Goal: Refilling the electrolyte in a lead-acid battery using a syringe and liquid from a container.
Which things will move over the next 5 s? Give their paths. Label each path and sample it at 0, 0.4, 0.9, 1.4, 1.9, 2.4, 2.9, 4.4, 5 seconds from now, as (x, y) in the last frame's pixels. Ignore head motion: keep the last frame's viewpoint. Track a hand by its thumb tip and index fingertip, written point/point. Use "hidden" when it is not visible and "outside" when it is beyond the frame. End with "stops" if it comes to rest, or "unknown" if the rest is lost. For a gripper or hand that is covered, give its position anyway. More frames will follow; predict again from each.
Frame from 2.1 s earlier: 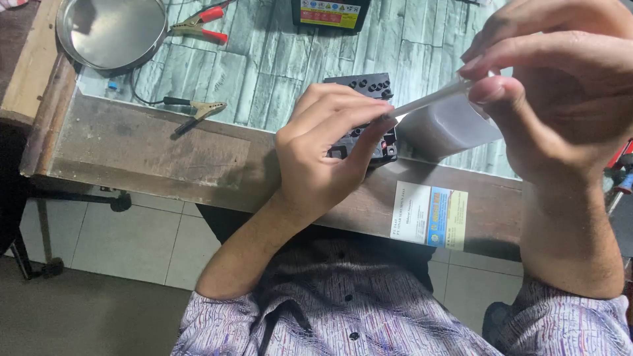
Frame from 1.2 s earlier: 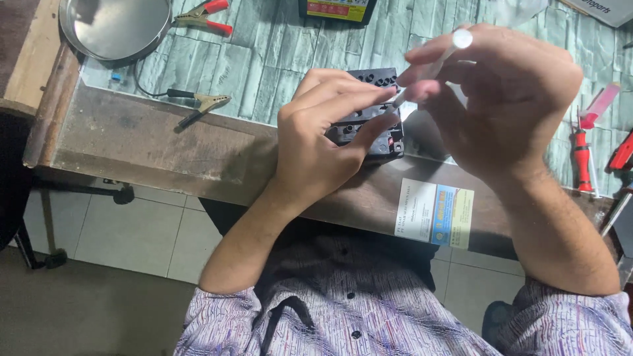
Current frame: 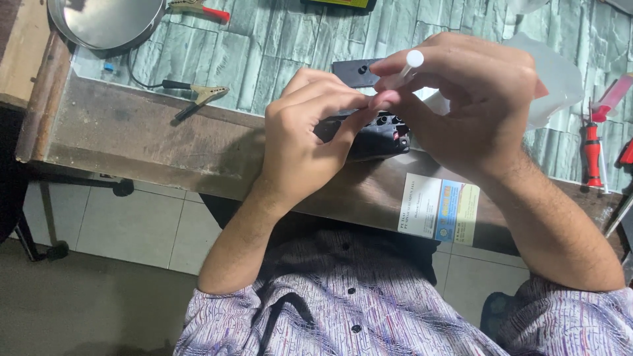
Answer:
thin clear syringe with white plunger: (394, 82) (380, 89) (383, 86) (383, 87) (383, 87) (375, 86) stops
left hand: (377, 111)/(374, 102) (367, 83)/(385, 68) (381, 74)/(386, 54) (389, 83)/(383, 69) (385, 83)/(380, 67) (383, 81)/(383, 74) (388, 78)/(390, 69) (388, 36)/(393, 40) (371, 26)/(387, 40)
right hand: (367, 93)/(380, 72) (358, 109)/(377, 85) (374, 101)/(394, 100) (377, 95)/(388, 97) (376, 95)/(390, 100) (376, 93)/(388, 97) (382, 100)/(393, 99) (377, 99)/(383, 99) (368, 99)/(379, 102)

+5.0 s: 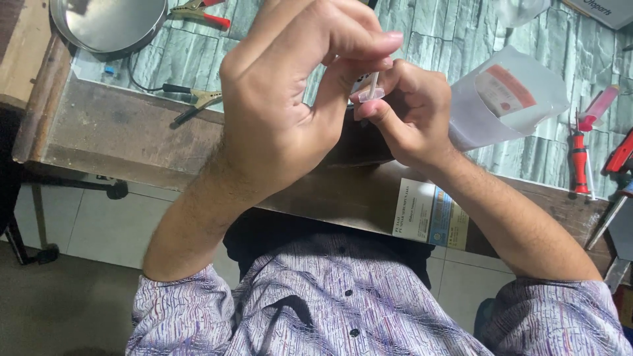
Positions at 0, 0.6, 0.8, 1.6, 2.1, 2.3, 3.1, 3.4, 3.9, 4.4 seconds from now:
left hand: (368, 35)/(383, 48) (388, 42)/(395, 52) (367, 23)/(387, 30) (358, 27)/(382, 22) (385, 50)/(386, 55) (388, 42)/(393, 51) (378, 33)/(380, 48) (369, 31)/(370, 51) (364, 38)/(377, 57) (346, 37)/(377, 43)
right hand: (364, 104)/(375, 107) (371, 100)/(380, 105) (367, 100)/(376, 105) (368, 96)/(377, 102) (370, 100)/(379, 106) (366, 103)/(376, 105) (384, 87)/(370, 95) (373, 99)/(366, 85) (368, 100)/(372, 98) (367, 100)/(370, 96)

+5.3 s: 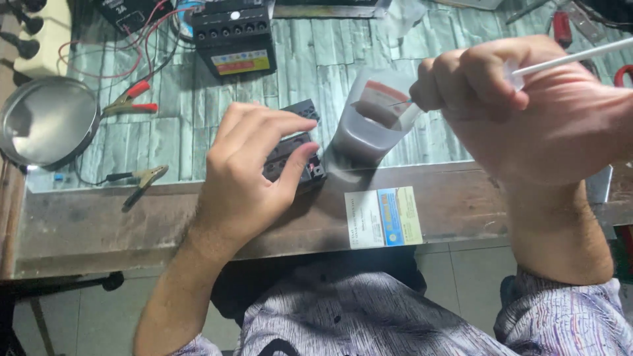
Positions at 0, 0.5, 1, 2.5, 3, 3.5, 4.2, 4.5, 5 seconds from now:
thin clear syringe with white plunger: (512, 74) (524, 74) (499, 79) (472, 100) (455, 105) (464, 110) (453, 114) (450, 111) (449, 121)
left hand: (315, 140)/(311, 129) (362, 143)/(363, 114) (356, 136)/(356, 109) (440, 87)/(431, 101) (436, 95)/(425, 103) (467, 96)/(446, 113) (435, 98)/(424, 113) (426, 96)/(419, 113) (424, 101)/(414, 114)
right hand: outside/(524, 102) outside/(527, 101) (547, 76)/(508, 101) outside/(590, 131) (558, 96)/(529, 136) (517, 123)/(472, 119) (535, 113)/(523, 121) (534, 88)/(527, 121) (536, 193)/(521, 154)

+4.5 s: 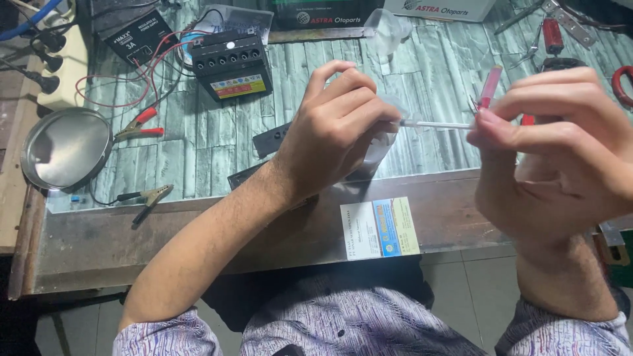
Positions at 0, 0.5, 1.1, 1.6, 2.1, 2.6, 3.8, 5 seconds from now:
thin clear syringe with white plunger: (415, 124) (415, 134) (403, 125) (256, 143) (260, 145) (266, 148) (263, 158) (254, 154)
left hand: (393, 110)/(390, 127) (391, 115)/(384, 128) (388, 130)/(387, 125) (245, 157)/(245, 161) (247, 158)/(243, 163) (245, 168)/(244, 151) (253, 170)/(242, 155) (238, 163)/(234, 151)
right hand: (488, 99)/(483, 130) (503, 199)/(480, 162) (414, 173)/(451, 104) (259, 173)/(261, 124) (265, 168)/(271, 136) (271, 168)/(272, 139) (261, 171)/(273, 174) (265, 169)/(270, 166)

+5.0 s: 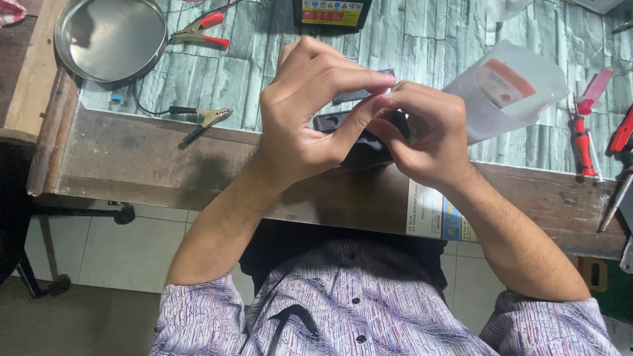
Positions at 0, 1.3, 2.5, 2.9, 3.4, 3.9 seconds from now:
left hand: (386, 96)/(388, 81) (389, 91)/(389, 87) (398, 54)/(405, 49) (391, 71)/(395, 71) (388, 51)/(398, 46) (392, 42)/(401, 43)
right hand: (370, 115)/(378, 113) (379, 103)/(395, 121) (369, 109)/(391, 107) (371, 110)/(371, 100) (366, 109)/(406, 111) (364, 107)/(399, 107)

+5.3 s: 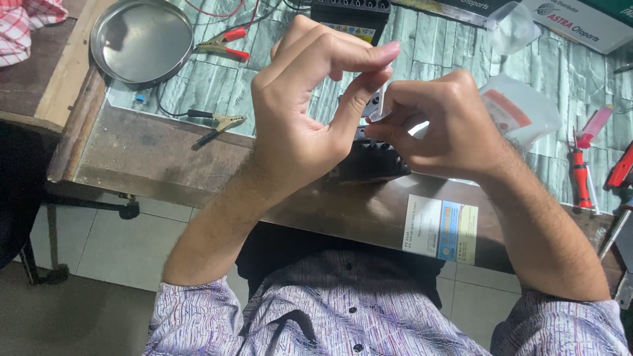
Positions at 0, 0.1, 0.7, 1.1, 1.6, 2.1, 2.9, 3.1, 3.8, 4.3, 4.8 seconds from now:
left hand: (386, 66)/(389, 58) (386, 75)/(392, 64) (392, 81)/(398, 72) (392, 84)/(397, 76) (389, 81)/(395, 72) (389, 84)/(396, 78) (390, 84)/(397, 79) (391, 83)/(397, 79) (390, 84)/(397, 78) (392, 85)/(398, 80) (396, 84)/(400, 78)
right hand: (369, 126)/(408, 132) (369, 125)/(405, 130) (371, 126)/(387, 122) (369, 128)/(391, 126) (367, 127)/(391, 130) (375, 128)/(390, 124) (378, 125)/(382, 116) (380, 122)/(377, 111) (382, 122)/(380, 118) (379, 125)/(378, 119) (375, 128)/(392, 133)

